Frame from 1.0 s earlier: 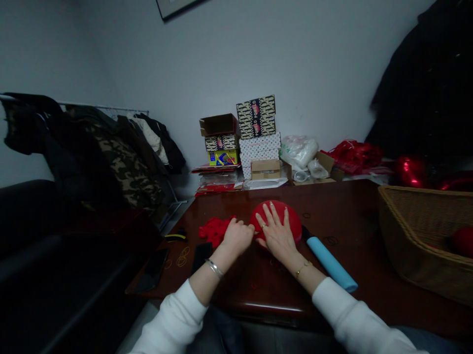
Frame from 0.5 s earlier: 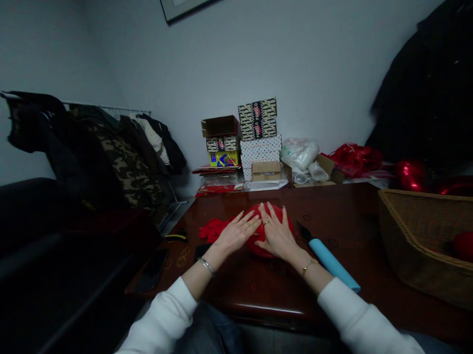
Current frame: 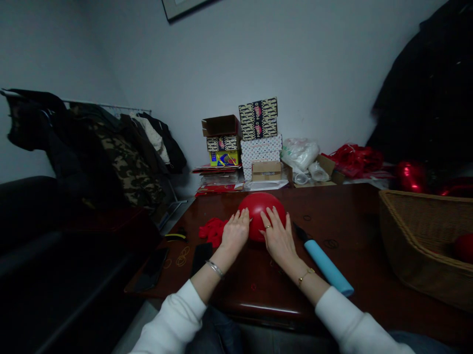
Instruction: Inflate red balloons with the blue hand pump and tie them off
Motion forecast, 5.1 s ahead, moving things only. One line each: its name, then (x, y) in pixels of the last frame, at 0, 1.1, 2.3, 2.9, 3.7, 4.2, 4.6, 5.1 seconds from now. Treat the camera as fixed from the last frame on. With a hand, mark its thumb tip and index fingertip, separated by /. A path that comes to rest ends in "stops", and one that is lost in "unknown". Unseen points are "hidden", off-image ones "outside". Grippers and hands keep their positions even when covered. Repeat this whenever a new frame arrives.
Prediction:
inflated red balloon: (262, 217) (258, 221) (256, 231) (251, 232) (255, 234) stops
left hand: (248, 222)/(247, 212) (248, 223)/(248, 211) (252, 235)/(258, 219) (247, 224)/(245, 213) (255, 230)/(259, 215) (257, 226)/(260, 216) (254, 223)/(256, 213) (252, 224)/(254, 213)
right hand: (264, 231)/(262, 212) (269, 236)/(266, 216) (259, 247)/(260, 215) (256, 248)/(259, 220) (251, 245)/(260, 211) (283, 230)/(284, 216) (295, 250)/(293, 242) (280, 264)/(278, 259)

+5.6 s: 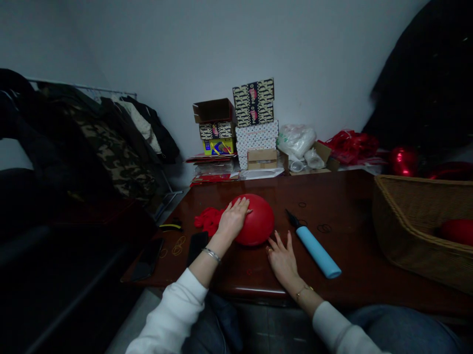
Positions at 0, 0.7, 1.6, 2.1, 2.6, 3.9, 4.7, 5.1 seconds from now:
thin rubber band: (269, 248) hidden hidden hidden (262, 219) (258, 216) hidden hidden
left hand: (249, 213)/(250, 202) (253, 215)/(255, 204) (249, 217)/(255, 206) (251, 217)/(257, 208) (252, 218)/(258, 208) (251, 220)/(256, 208) (244, 220)/(250, 206) (244, 219)/(249, 207)
right hand: (270, 250)/(266, 250) (271, 223)/(265, 218) (264, 216)/(258, 213) (265, 217)/(259, 214) (265, 223)/(263, 229) (255, 223)/(256, 202) (244, 224)/(244, 199) (246, 222)/(245, 200)

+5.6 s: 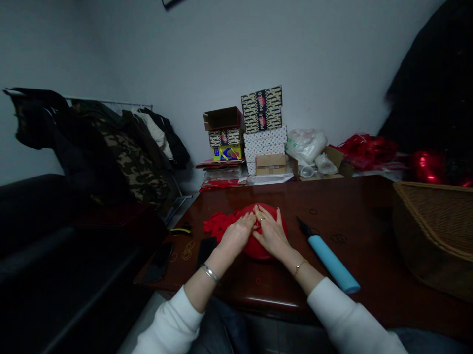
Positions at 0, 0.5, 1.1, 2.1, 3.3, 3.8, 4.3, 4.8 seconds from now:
left hand: (249, 228)/(256, 217) (245, 227)/(248, 223) (245, 230)/(245, 229) (253, 233)/(258, 228) (256, 235)/(259, 235) (253, 241)/(250, 240) (242, 242)/(235, 247) (242, 227)/(242, 217)
right hand: (256, 229)/(253, 207) (258, 228)/(248, 214) (255, 225)/(247, 223) (258, 228)/(250, 230) (260, 235)/(250, 238) (260, 238)/(249, 237) (257, 238)/(247, 235) (257, 233)/(250, 227)

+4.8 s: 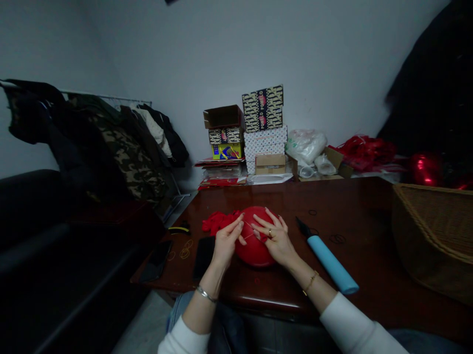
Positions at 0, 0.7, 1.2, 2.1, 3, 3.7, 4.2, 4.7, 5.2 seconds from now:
inflated red balloon: (258, 237) (259, 235) (260, 235) (271, 236) (262, 239) (264, 247) (259, 244) (260, 246) (260, 238)
left hand: (242, 226)/(242, 216) (261, 243)/(261, 226) (257, 232)/(256, 232) (256, 236)/(262, 233) (249, 232)/(253, 233) (248, 226)/(247, 227) (250, 228)/(250, 228) (258, 232)/(260, 232) (252, 233)/(253, 232)
right hand: (258, 233)/(250, 226) (263, 234)/(258, 241) (256, 233)/(247, 227) (264, 229)/(249, 222) (263, 225)/(258, 230) (263, 234)/(258, 237) (259, 220)/(262, 207) (252, 236)/(246, 220) (255, 237)/(246, 235)

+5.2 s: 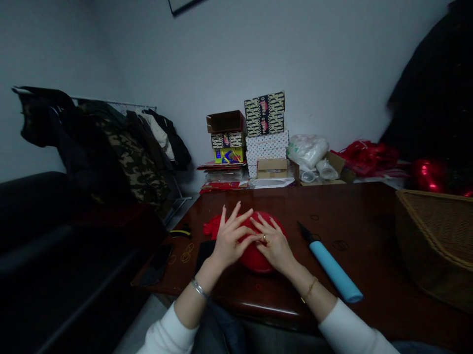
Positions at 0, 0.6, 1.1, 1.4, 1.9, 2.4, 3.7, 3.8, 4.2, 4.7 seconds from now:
left hand: (254, 237)/(254, 236) (251, 242)/(255, 240) (252, 246)/(256, 249) (252, 242)/(256, 246) (254, 246)/(257, 248) (252, 245)/(255, 246) (256, 247)/(258, 246) (256, 246)/(258, 246) (255, 243)/(256, 245) (252, 247)/(250, 244)
right hand: (257, 241)/(248, 239) (254, 243)/(246, 241) (251, 247)/(250, 253) (256, 245)/(250, 249) (257, 247)/(252, 253) (258, 247)/(251, 251) (258, 248)/(253, 256) (258, 249)/(254, 256) (257, 249)/(251, 252) (260, 245)/(255, 246)

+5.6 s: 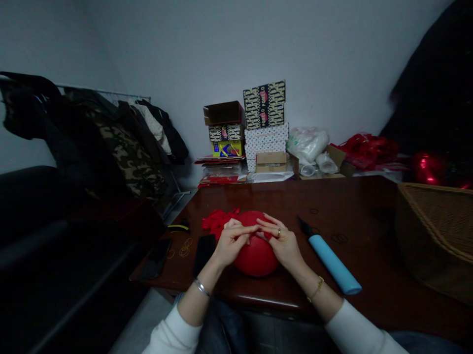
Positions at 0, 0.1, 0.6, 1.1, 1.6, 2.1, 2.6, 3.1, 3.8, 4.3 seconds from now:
inflated red balloon: (258, 244) (256, 240) (256, 239) (254, 238) (253, 234) (258, 234) (256, 227) stops
left hand: (248, 232)/(257, 228) (253, 233)/(257, 225) (256, 237)/(258, 226) (259, 239)/(263, 227) (260, 233)/(263, 229) (257, 229)/(259, 227) (255, 232)/(260, 229) (255, 234)/(263, 229) stops
right hand: (261, 233)/(256, 228) (263, 234)/(255, 227) (264, 234)/(254, 226) (263, 233)/(254, 233) (265, 235)/(253, 226) (269, 234)/(263, 221) (263, 234)/(257, 229) (262, 234)/(256, 230) (265, 236)/(259, 230) (266, 233)/(262, 231)

